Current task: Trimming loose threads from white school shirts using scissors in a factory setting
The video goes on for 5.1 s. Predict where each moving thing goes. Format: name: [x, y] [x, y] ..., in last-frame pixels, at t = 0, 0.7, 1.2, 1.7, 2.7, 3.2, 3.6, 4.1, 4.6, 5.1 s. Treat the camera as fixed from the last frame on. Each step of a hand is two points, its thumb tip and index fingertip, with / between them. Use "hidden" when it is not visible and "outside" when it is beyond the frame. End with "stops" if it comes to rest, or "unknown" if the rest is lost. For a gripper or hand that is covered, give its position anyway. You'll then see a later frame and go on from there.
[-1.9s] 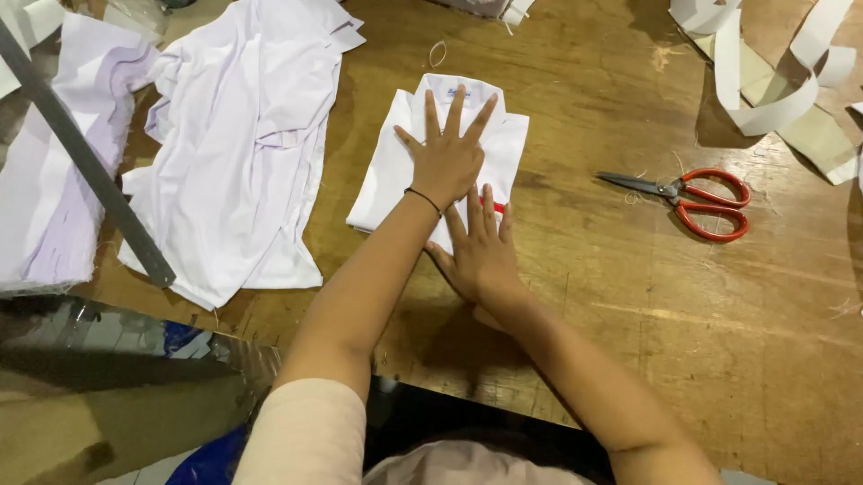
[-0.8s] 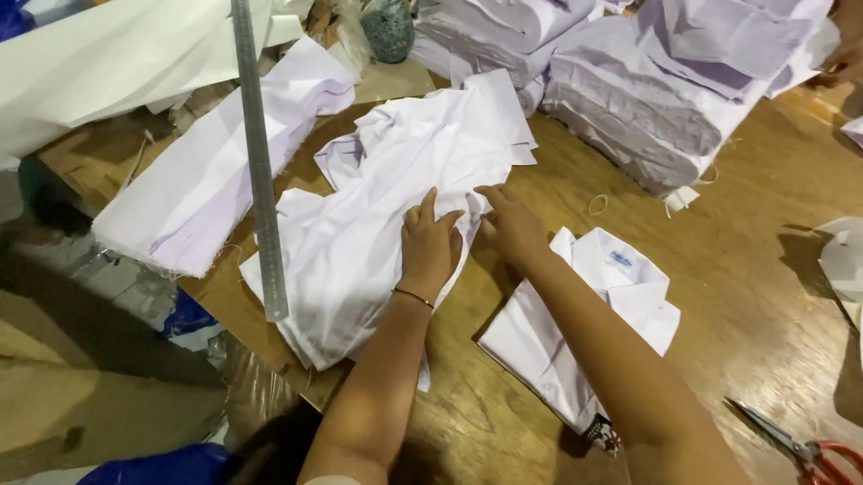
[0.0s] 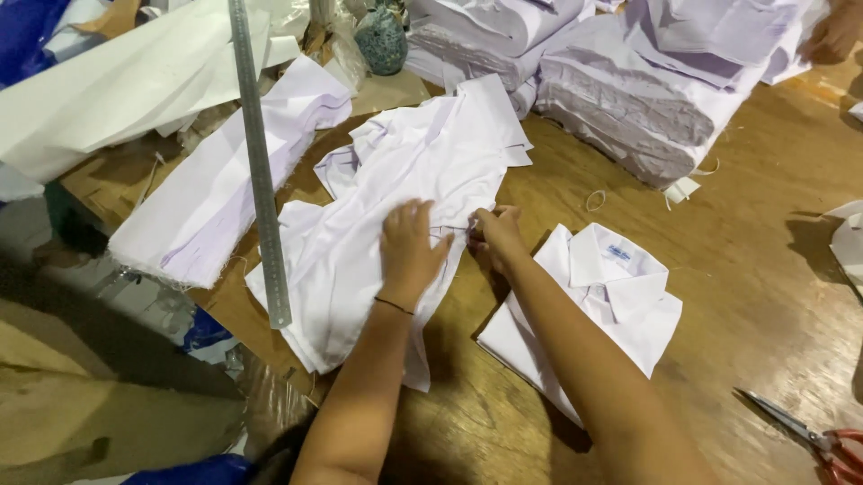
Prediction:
white school shirt: [398, 195] [438, 230] [456, 255] [445, 252] [470, 256] [662, 422] outside outside outside outside
pile of unfolded white shirts: [388, 222] [433, 253] [448, 286] [436, 281] [501, 427] stops
long metal ruler: [258, 151] [258, 151] [258, 151] [259, 143] [302, 476] stops
left hand: [449, 238]/[430, 204] [425, 237]/[387, 222] [440, 269]/[401, 248] [293, 267]/[297, 259] [441, 224]/[439, 227] unknown
right hand: [472, 216]/[496, 209] [488, 239]/[499, 237] [534, 238]/[553, 239] [528, 237]/[546, 234] [586, 183]/[606, 171] unknown

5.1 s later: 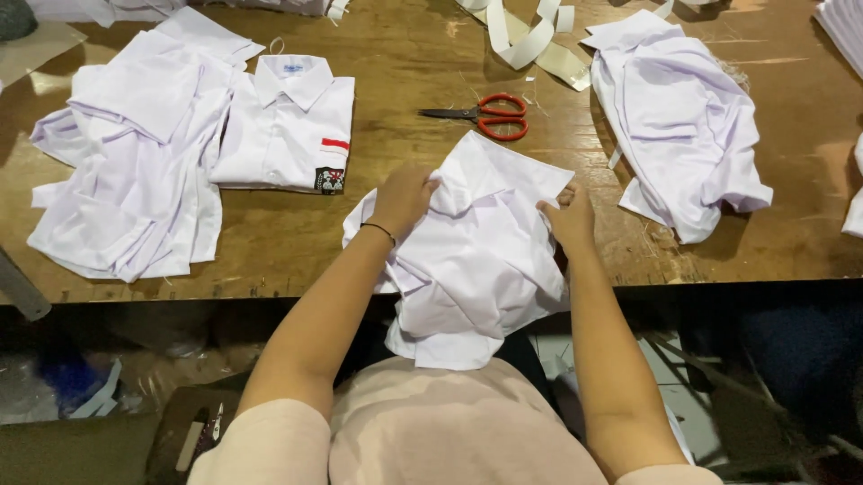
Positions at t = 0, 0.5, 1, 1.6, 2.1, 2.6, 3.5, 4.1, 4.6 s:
white school shirt: [469, 249] [476, 204] [457, 252] [451, 232] [451, 254] [448, 251] [444, 259] [440, 254] [438, 253]
left hand: [439, 177]/[432, 175] [356, 125]/[371, 105] [359, 194]/[337, 174] [318, 182]/[335, 160] [325, 212]/[339, 193] [330, 210]/[340, 195] [329, 209]/[337, 196] [325, 211]/[333, 197] [317, 207]/[328, 191]
right hand: [542, 203]/[564, 183] [621, 145]/[645, 120] [551, 185]/[567, 185] [580, 168]/[591, 186] [551, 181]/[555, 186] [558, 205]/[565, 200] stops

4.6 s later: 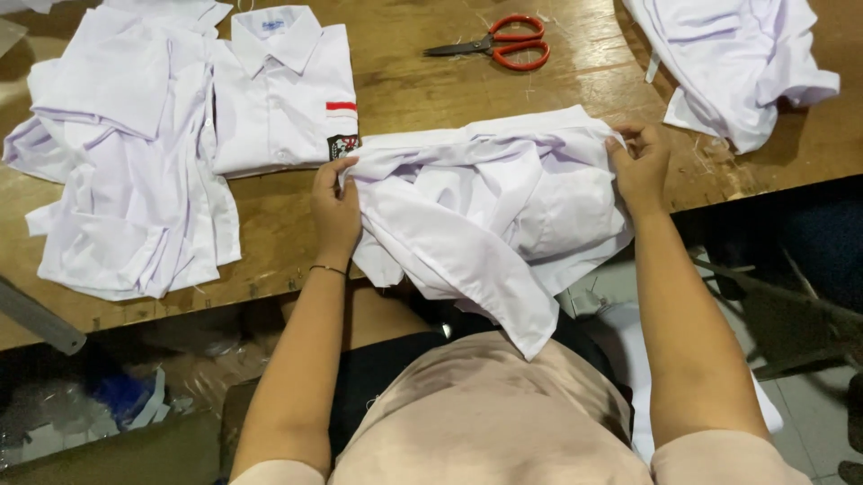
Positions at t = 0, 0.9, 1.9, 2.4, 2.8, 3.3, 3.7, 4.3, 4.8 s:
white school shirt: [485, 213] [469, 192] [446, 204] [479, 217] [485, 209] [499, 189] [488, 203] [489, 201] [490, 209]
left hand: [347, 183]/[356, 164] [284, 178]/[306, 161] [562, 167]/[583, 114] [451, 128]/[422, 114] [356, 90]/[314, 102] [375, 92]/[354, 102] [373, 110]/[362, 87] [364, 106]/[353, 115] [369, 122]/[340, 132]
right hand: [608, 138]/[618, 127] [591, 81]/[590, 82] [557, 171]/[544, 158] [584, 204]/[565, 172] [675, 163]/[688, 172] [683, 71]/[693, 67] [664, 104]/[671, 107] [677, 100]/[688, 100] [673, 109]/[680, 106]

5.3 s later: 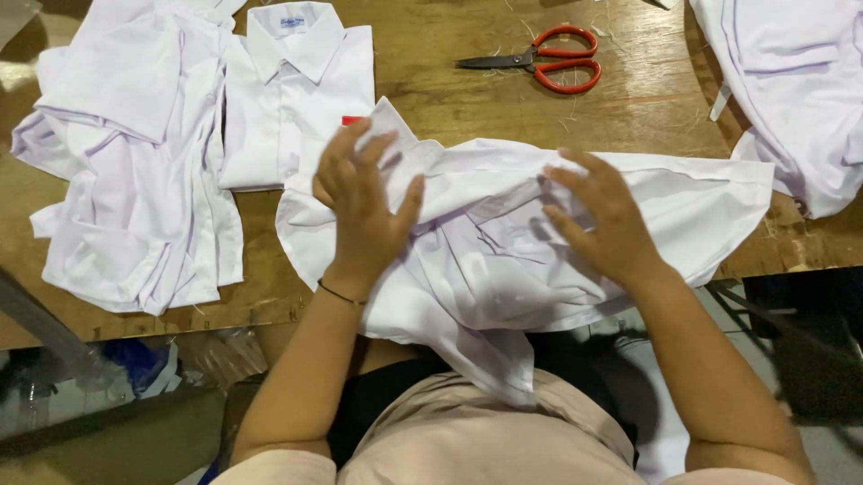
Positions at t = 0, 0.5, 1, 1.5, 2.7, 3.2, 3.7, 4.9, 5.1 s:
white school shirt: [499, 242] [499, 242] [499, 242] [499, 242] [499, 242] [499, 242] [498, 245] [487, 238] [479, 239]
red-handled scissors: [531, 61] [531, 61] [531, 61] [531, 61] [538, 58] [545, 61] [586, 168] [506, 222] [489, 224]
left hand: [423, 178]/[402, 140] [450, 229]/[451, 203] [441, 232]/[443, 204] [437, 232]/[430, 212] [560, 76]/[547, 97] [538, 54]/[559, 83] [510, 191]/[525, 168] [416, 151]/[418, 148] [409, 146]/[411, 146]
right hand: [554, 205]/[554, 170] [510, 241]/[501, 216] [463, 200]/[456, 183] [424, 189]/[424, 171] [586, 63]/[583, 45] [576, 71]/[576, 38] [587, 191]/[573, 192] [526, 231]/[487, 242] [502, 238]/[474, 248]

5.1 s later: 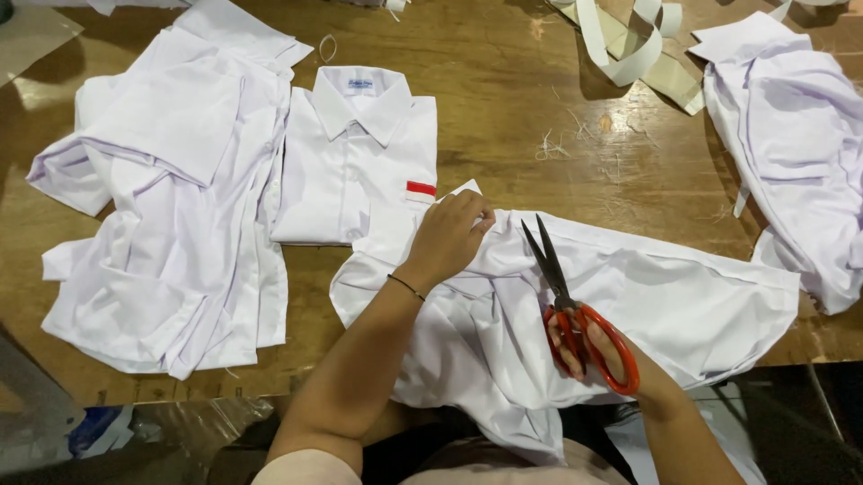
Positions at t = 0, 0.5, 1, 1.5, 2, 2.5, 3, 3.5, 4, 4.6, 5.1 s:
white school shirt: [526, 310] [527, 307] [528, 306] [533, 306] [533, 305] [537, 306] [572, 321] [564, 321] stops
red-handled scissors: [566, 306] [554, 326] [548, 313] [540, 299] [538, 292] [556, 318] [649, 344] [627, 289] [615, 279] [641, 278] [692, 312]
left hand: [489, 222]/[488, 221] [492, 214]/[491, 222] [500, 217]/[500, 221] [498, 217]/[498, 221] [512, 233]/[504, 230] [518, 229]/[510, 230] [585, 230]/[577, 233] [561, 213]/[554, 214] [561, 217]/[553, 216] [538, 197]/[533, 197] [532, 150]/[529, 147]
right hand: [594, 326]/[550, 329] [590, 330]/[548, 362] [591, 309]/[533, 331] [573, 295]/[525, 315] [564, 286]/[522, 313] [596, 317]/[538, 330] [630, 389]/[642, 348] [616, 326]/[640, 291] [613, 311]/[631, 282] [629, 305]/[644, 286] [701, 309]/[655, 316]

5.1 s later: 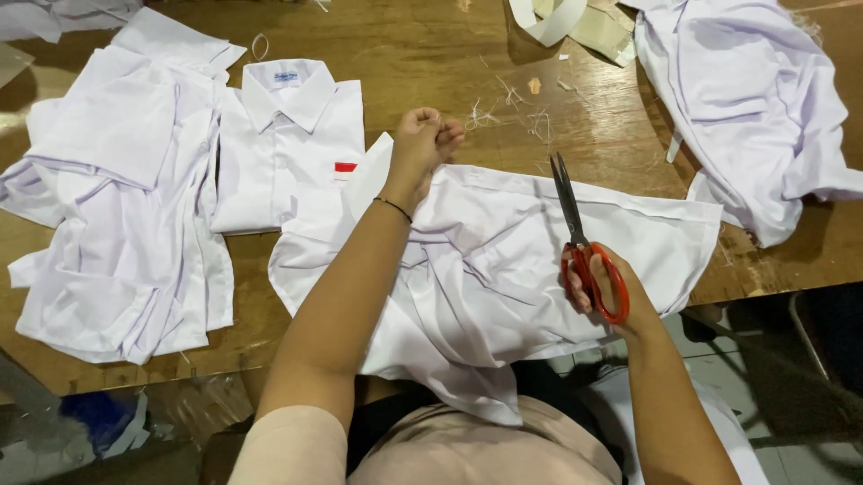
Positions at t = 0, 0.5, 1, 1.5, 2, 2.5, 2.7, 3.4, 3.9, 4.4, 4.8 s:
white school shirt: [479, 269] [484, 273] [479, 270] [472, 273] [466, 267] [462, 268] [462, 265] [465, 265] [467, 262] [465, 255] [455, 254]
red-handled scissors: [580, 247] [601, 239] [601, 241] [592, 240] [557, 247] [548, 260] [549, 263] [529, 254] [535, 239] [539, 245] [512, 233]
left hand: [437, 114]/[437, 112] [498, 192]/[498, 181] [489, 197]/[480, 185] [493, 189]/[490, 192] [492, 188]/[498, 181] [488, 183]/[494, 175] [486, 184]/[494, 173] [487, 187]/[492, 179] [489, 196]/[495, 195] [450, 151]/[455, 146] [442, 148]/[446, 142]
right hand: [594, 245]/[563, 259] [624, 248]/[581, 256] [621, 249]/[582, 255] [619, 251]/[570, 265] [588, 253]/[541, 271] [581, 263]/[535, 278] [588, 264]/[535, 282] [566, 246]/[518, 268] [584, 235]/[518, 260] [530, 282]/[545, 253] [514, 271]/[537, 237]

